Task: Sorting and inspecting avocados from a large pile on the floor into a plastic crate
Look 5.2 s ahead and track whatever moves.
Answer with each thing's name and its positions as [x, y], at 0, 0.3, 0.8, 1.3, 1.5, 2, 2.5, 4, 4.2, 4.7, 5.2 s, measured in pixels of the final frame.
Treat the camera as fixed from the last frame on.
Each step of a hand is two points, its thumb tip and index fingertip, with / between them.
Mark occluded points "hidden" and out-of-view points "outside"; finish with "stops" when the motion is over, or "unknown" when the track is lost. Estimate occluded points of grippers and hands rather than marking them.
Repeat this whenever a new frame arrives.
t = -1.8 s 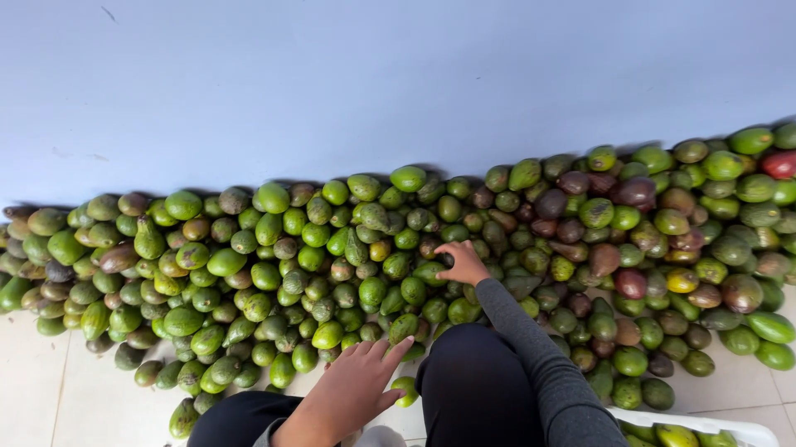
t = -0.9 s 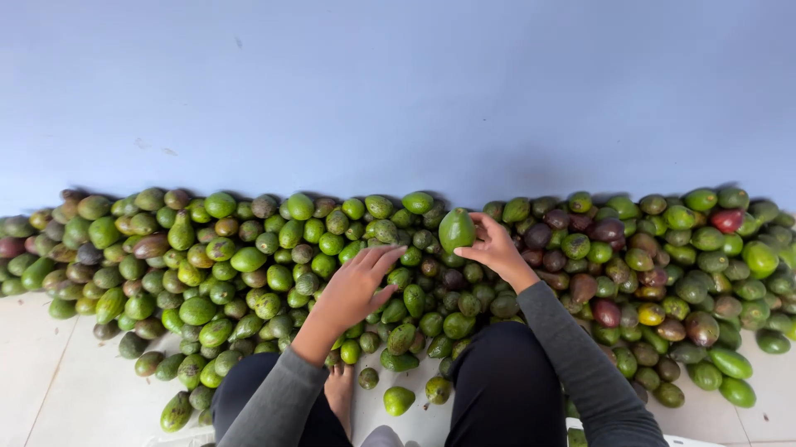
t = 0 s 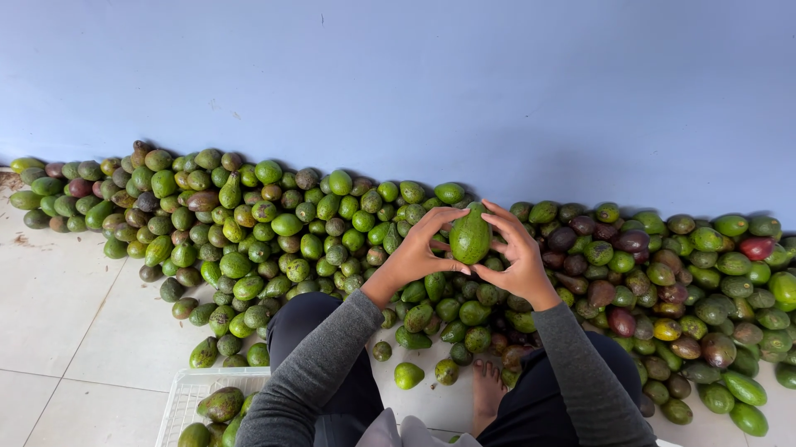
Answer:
left hand: [471, 271]/[469, 208] [473, 266]/[474, 212] [458, 231]/[456, 208] [463, 255]/[475, 213] [469, 251]/[467, 208] [460, 258]/[476, 208] [466, 256]/[463, 212] [463, 237]/[464, 204] [460, 258]/[471, 205] [472, 259]/[468, 206] [473, 255]/[471, 208]
right hand: [471, 264]/[482, 215] [483, 259]/[484, 218] [463, 268]/[469, 225] [477, 262]/[489, 212] [474, 259]/[485, 213] [481, 252]/[495, 214] [472, 261]/[483, 220] [465, 258]/[479, 220] [472, 262]/[494, 212] [472, 262]/[487, 217] [476, 252]/[488, 220]

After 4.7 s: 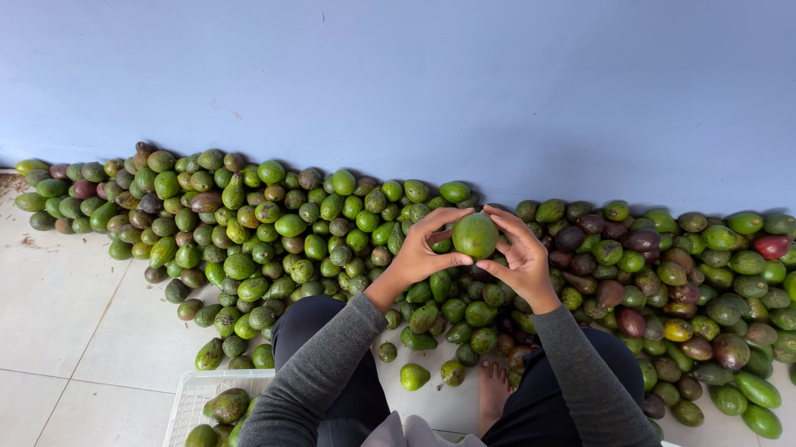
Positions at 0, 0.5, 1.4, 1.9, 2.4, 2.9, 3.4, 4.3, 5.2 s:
smooth green avocado: [475, 236] [473, 234] [477, 234] [463, 240] [477, 235] [468, 239] [474, 229] [484, 232] [653, 306]
left hand: [476, 261]/[473, 207] [478, 257]/[476, 209] [478, 260]/[480, 207] [452, 219]/[461, 208] [474, 265]/[484, 212] [458, 232]/[465, 207] [475, 248]/[476, 209] [467, 235]/[468, 215] [475, 264]/[491, 230]
right hand: [477, 264]/[492, 217] [481, 253]/[493, 220] [492, 252]/[497, 213] [463, 266]/[471, 226] [484, 262]/[497, 216] [471, 261]/[478, 229] [493, 251]/[494, 220] [474, 263]/[495, 217] [619, 328]/[706, 313]

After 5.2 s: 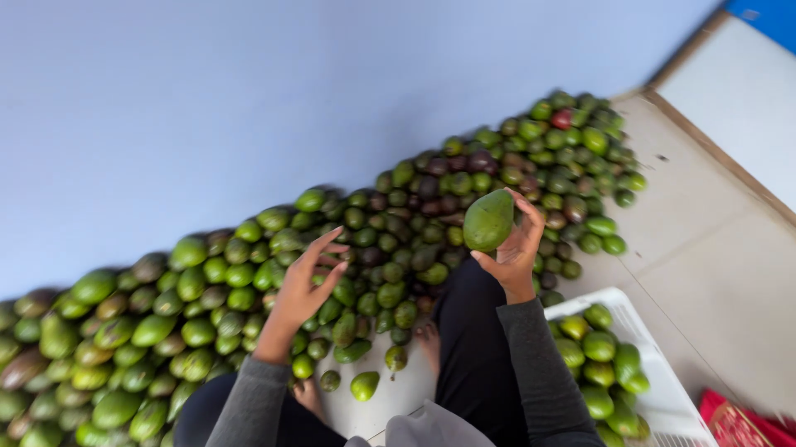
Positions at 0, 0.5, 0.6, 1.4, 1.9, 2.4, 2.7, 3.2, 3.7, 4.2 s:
smooth green avocado: [489, 220] [615, 359] [615, 377] hidden hidden hidden hidden hidden hidden hidden
glossy bright green avocado: [311, 200] [311, 200] [311, 200] [311, 200] [311, 200] [309, 200] [307, 199] [323, 213] [336, 262] [346, 256]
left hand: [342, 266]/[338, 228] [350, 295]/[357, 258] [348, 298]/[357, 262] [343, 306]/[349, 282] [323, 309]/[308, 280] [329, 306]/[312, 272] [323, 300]/[307, 268] [326, 274]/[306, 221] [351, 286]/[330, 236] [352, 284]/[331, 234]
right hand: [476, 251]/[523, 205] [651, 364]/[632, 342] [659, 392]/[642, 368] [596, 229]/[582, 223] [358, 184]/[358, 173] [316, 212]/[312, 188] [310, 212]/[315, 192] [332, 229]/[332, 200] [358, 270]/[347, 233] [366, 278]/[352, 232]

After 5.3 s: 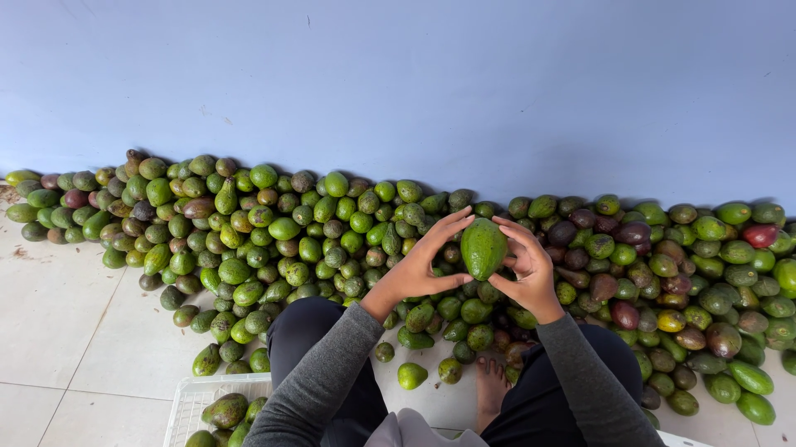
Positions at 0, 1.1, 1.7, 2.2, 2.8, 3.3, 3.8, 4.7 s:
left hand: [473, 275]/[476, 213] [454, 265]/[480, 244] [466, 262]/[465, 222] [464, 249]/[463, 216] [475, 262]/[472, 214] [465, 255]/[469, 222] [472, 269]/[475, 234] [472, 262]/[472, 220]
right hand: [482, 272]/[499, 228] [477, 283]/[495, 229] [475, 271]/[486, 230] [475, 274]/[484, 233] [490, 258]/[494, 229] stops

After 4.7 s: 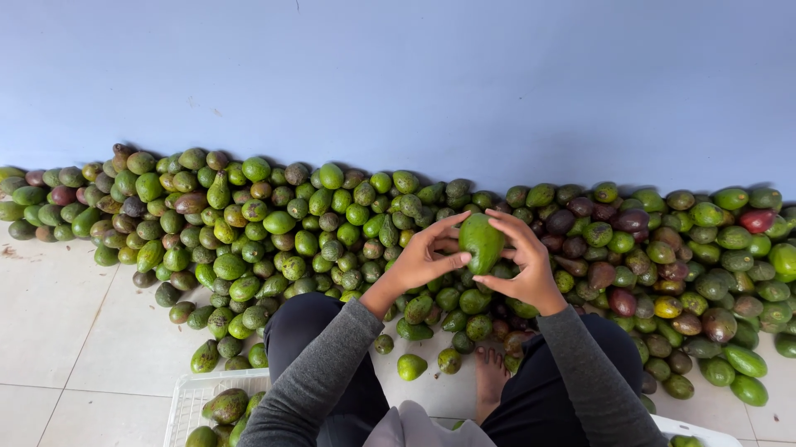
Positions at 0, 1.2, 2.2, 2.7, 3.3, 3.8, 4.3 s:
glossy bright green avocado: [480, 242] [568, 254] outside hidden hidden hidden hidden
speckled dull green avocado: [410, 205] [410, 205] [410, 205] [410, 205] [410, 205] [410, 205] [425, 197]
left hand: [471, 257]/[470, 214] [452, 233]/[470, 227] [452, 251]/[462, 241] [437, 241]/[447, 228] [388, 217]/[397, 206] [402, 212]/[410, 206] [404, 211]/[412, 202]
right hand: [475, 277]/[489, 221] [556, 284]/[598, 248] outside [724, 428]/[714, 417] [542, 237]/[544, 233] [423, 223]/[420, 194] [423, 215]/[422, 182]

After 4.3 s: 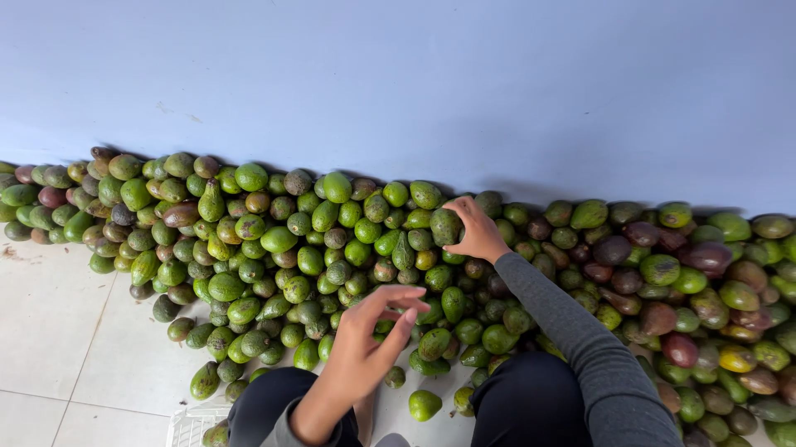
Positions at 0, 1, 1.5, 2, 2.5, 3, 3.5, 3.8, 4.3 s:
speckled dull green avocado: [445, 227] [508, 366] [505, 357] [519, 354] [499, 341] [518, 347] [504, 341] [505, 357] [510, 361]
left hand: [413, 311]/[425, 294] [492, 372]/[511, 350] [505, 382]/[503, 321] [508, 391]/[508, 311] [499, 344]/[489, 301] [492, 365]/[502, 311] [504, 359]/[488, 314] [506, 395]/[512, 331] [501, 394]/[501, 322]
right hand: [442, 246]/[442, 208] [499, 398]/[538, 322] [512, 365]/[538, 311] [517, 368]/[541, 318] [509, 365]/[528, 331] [515, 373]/[538, 313] [508, 357]/[529, 314] [517, 364]/[527, 319] [506, 377]/[526, 340]

